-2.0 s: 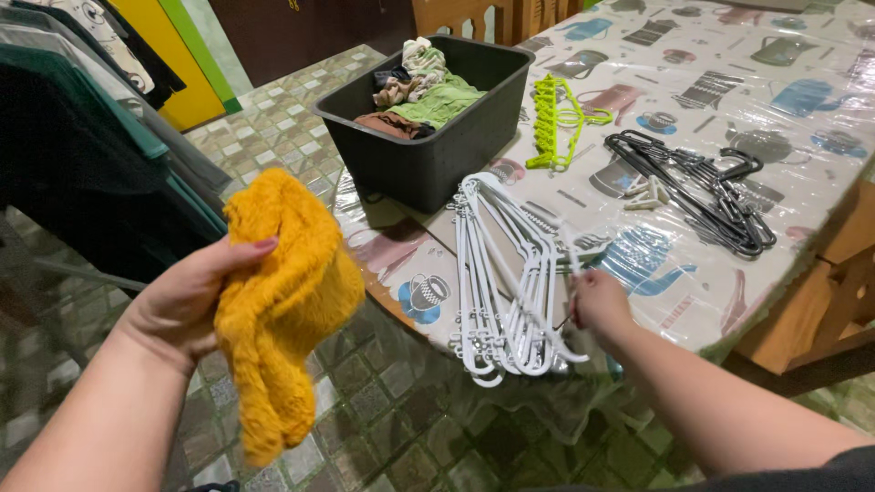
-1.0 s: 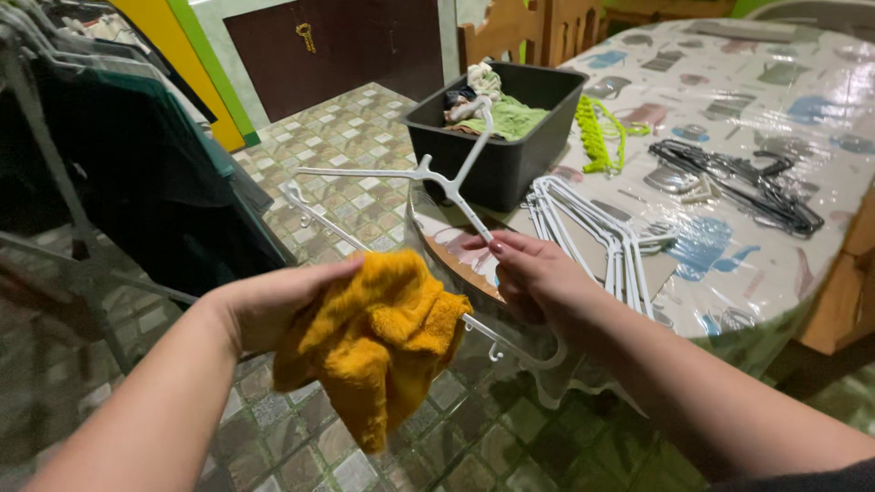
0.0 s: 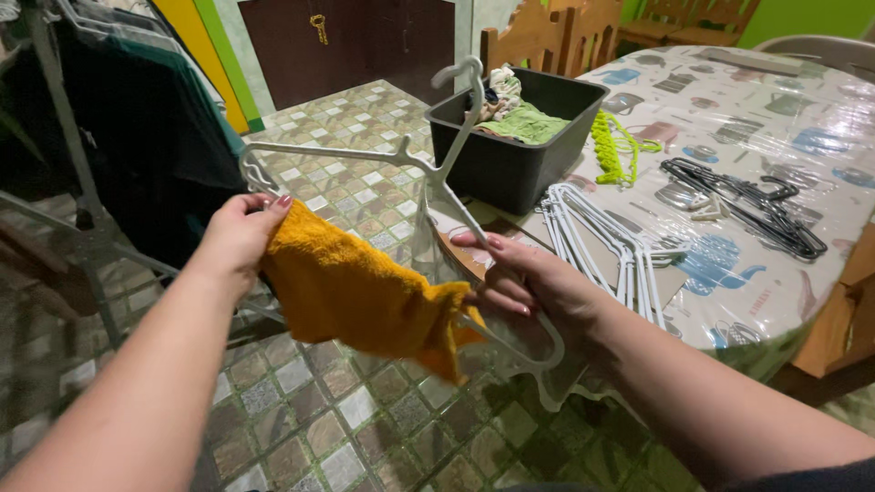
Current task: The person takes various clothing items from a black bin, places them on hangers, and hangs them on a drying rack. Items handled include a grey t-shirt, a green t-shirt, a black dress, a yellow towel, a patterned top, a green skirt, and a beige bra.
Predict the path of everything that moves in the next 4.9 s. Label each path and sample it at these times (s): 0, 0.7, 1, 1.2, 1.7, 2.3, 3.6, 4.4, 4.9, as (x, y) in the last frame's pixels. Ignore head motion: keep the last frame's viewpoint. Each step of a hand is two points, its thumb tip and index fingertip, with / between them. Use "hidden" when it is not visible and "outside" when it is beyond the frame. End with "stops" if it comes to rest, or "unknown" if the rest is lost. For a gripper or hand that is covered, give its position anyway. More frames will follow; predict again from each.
yellow towel: (362, 294) (397, 306) (380, 283) (395, 290) (386, 302) (363, 289) (520, 259) (307, 303) (270, 231)
white plastic hanger: (431, 184) (434, 170) (422, 156) (403, 155) (371, 135) (322, 139) (478, 98) (286, 140) (243, 118)
white clothespin: hidden hidden hidden hidden hidden hidden hidden (307, 220) (262, 183)
left hand: (283, 198)/(276, 201) (284, 203)/(270, 198) (270, 205)/(254, 193) (270, 212)/(240, 179) (287, 204)/(291, 253) (245, 226)/(253, 260) (422, 175)/(414, 211) (179, 220)/(173, 240) (164, 182)/(172, 196)
right hand: (492, 244)/(456, 244) (498, 226)/(489, 237) (492, 200)/(485, 217) (491, 190)/(477, 203) (524, 144)/(524, 157) (461, 189)/(463, 190) (658, 210)/(661, 200) (315, 221)/(305, 208) (292, 126)/(295, 116)

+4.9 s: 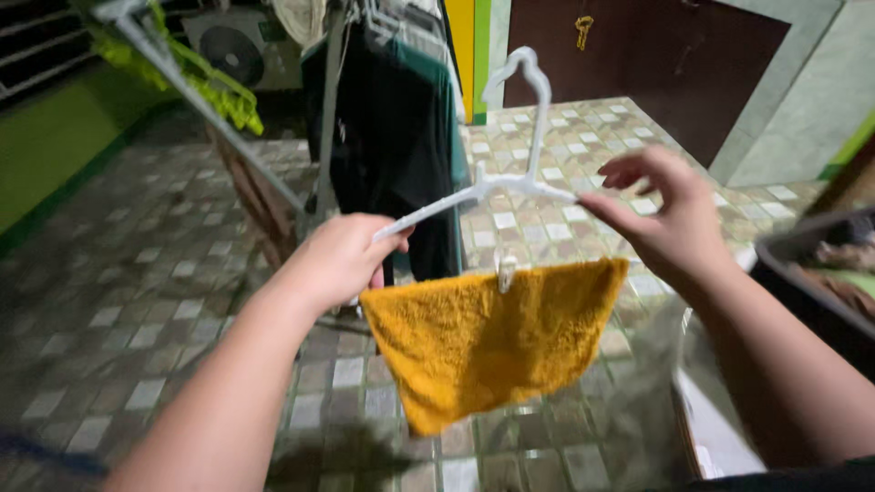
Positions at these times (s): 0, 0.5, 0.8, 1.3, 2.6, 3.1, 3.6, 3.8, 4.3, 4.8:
yellow towel: (489, 339) (575, 182) (602, 156) (536, 84) hidden hidden hidden hidden hidden hidden
white plastic hanger: (517, 184) (592, 79) (617, 47) (529, 4) hidden hidden hidden hidden hidden hidden
white clothespin: (505, 272) (582, 146) (606, 103) (532, 47) hidden hidden hidden hidden hidden hidden
cream shorts with green dots: outside outside outside outside outside outside outside (852, 173) outside outside
left hand: (402, 238)/(404, 248) (499, 141)/(491, 120) (523, 96)/(522, 82) (531, 69)/(520, 62) (559, 59)/(556, 44) (621, 141)/(641, 139) (770, 195)/(787, 190) (836, 178)/(867, 148) outside outside
right hand: (575, 213)/(583, 194) (640, 97)/(644, 99) (658, 71)/(663, 71) (565, 31)/(557, 25) (546, 56)/(544, 52) (856, 157)/(857, 164) outside (859, 292)/(872, 271) outside outside

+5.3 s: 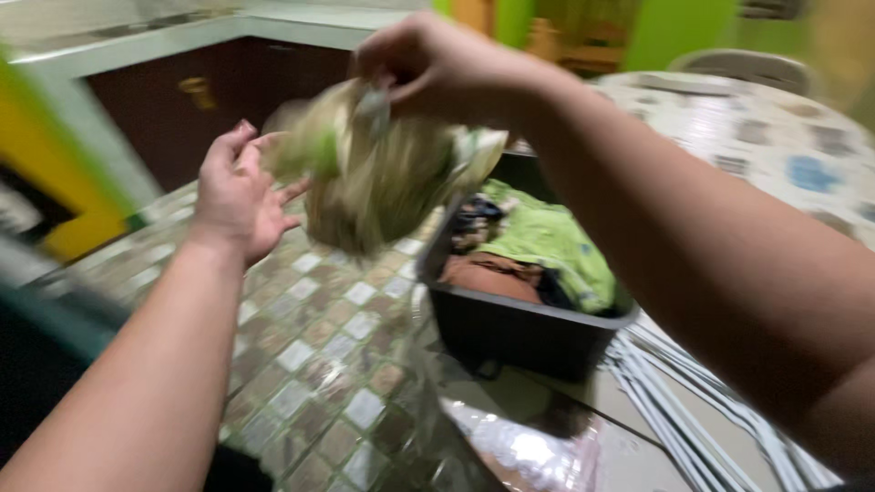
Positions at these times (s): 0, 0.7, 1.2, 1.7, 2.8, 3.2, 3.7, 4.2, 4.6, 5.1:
cream shorts with green dots: (383, 164) outside outside outside outside outside outside outside outside outside
white plastic hanger: hidden hidden hidden hidden hidden hidden hidden hidden (714, 414) (756, 433)
left hand: (248, 124)/(298, 131) outside/(178, 453) outside outside outside outside outside outside outside outside
right hand: (386, 110)/(368, 102) outside (279, 464)/(207, 480) (297, 384)/(224, 396) outside (175, 450)/(163, 435) (371, 366)/(342, 321) outside (705, 409)/(737, 396) (756, 425)/(769, 431)

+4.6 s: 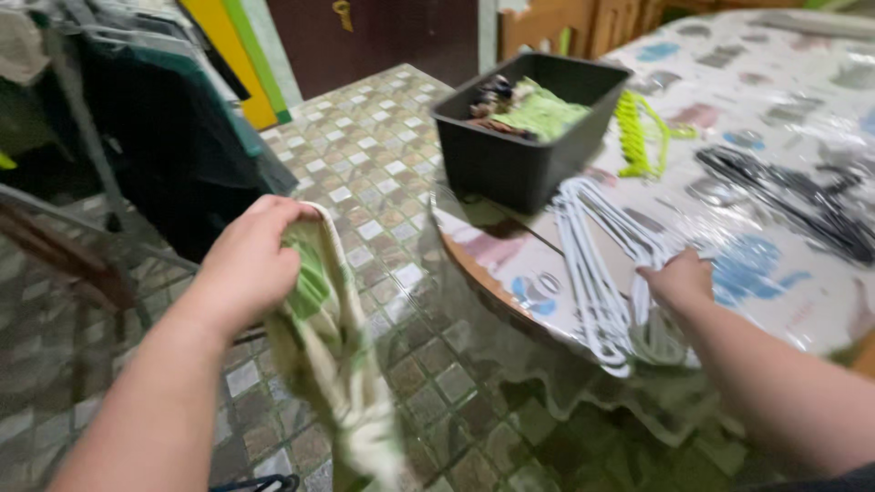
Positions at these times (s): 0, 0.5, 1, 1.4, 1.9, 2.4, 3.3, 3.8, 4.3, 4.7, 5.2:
cream shorts with green dots: (335, 342) (429, 349) (347, 325) (213, 314) (136, 276) (67, 248) outside outside outside outside outside
white plastic hanger: (645, 273) (662, 276) (438, 240) (282, 192) (70, 159) (7, 138) outside outside outside outside outside
left hand: (282, 253)/(311, 217) (338, 294)/(368, 239) (277, 188)/(304, 150) outside/(27, 199) (25, 243)/(52, 218) outside outside outside outside outside outside
right hand: (638, 267)/(673, 262) (660, 269)/(669, 274) (431, 272)/(422, 257) (353, 220)/(355, 241) (219, 161)/(231, 161) (120, 155)/(127, 163) outside outside outside outside outside

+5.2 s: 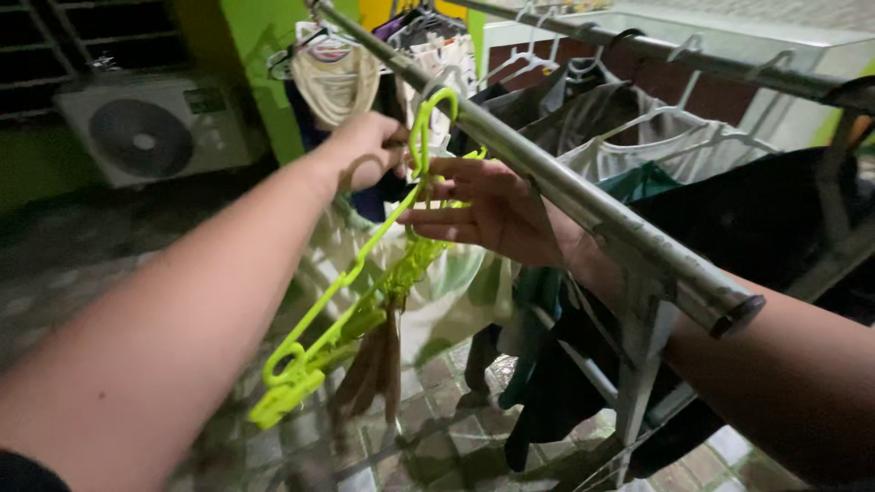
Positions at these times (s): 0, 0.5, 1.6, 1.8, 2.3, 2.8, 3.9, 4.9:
cream shorts with green dots: (424, 280) (384, 335) (477, 280) stops
white plastic hanger: (407, 144) (412, 159) (369, 170) stops
lime green clip hanger: (383, 267) (402, 211) (547, 210) stops
left hand: (406, 155)/(413, 152) (406, 169)/(409, 151) outside/(826, 491) outside outside outside outside unknown
right hand: (483, 166)/(426, 166) (489, 178)/(438, 141) (865, 297)/(725, 258) outside outside outside outside (556, 216)/(534, 225)

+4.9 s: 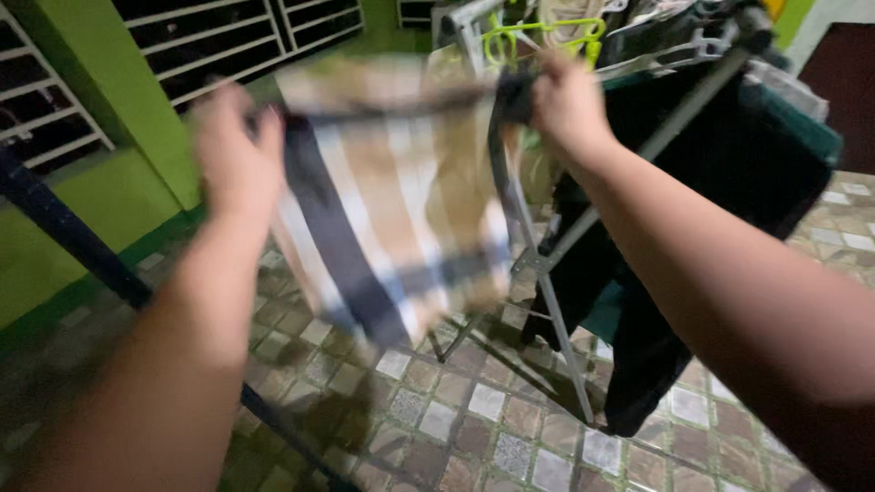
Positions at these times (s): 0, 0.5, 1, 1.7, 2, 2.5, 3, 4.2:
lime green clip hanger: (540, 41) (540, 41) (540, 41) (496, 74) (485, 79) (493, 62) (522, 62) (491, 84)
beige and navy plaid garment: (390, 205) (409, 305) (352, 226) (471, 183) (500, 200) (476, 196) (493, 205) (494, 177)
left hand: (276, 133)/(261, 131) (302, 240)/(292, 244) (292, 105)/(287, 104) (474, 139)/(476, 135) (499, 139)/(504, 133) (492, 142)/(494, 132) (513, 144)/(517, 143) (502, 133)/(515, 131)
right hand: (547, 96)/(536, 100) (530, 244)/(531, 244) (520, 192)/(510, 193) (519, 107)/(527, 82) (518, 113)/(526, 101) (518, 88)/(525, 77) (507, 129)/(510, 131) (529, 115)/(535, 123)

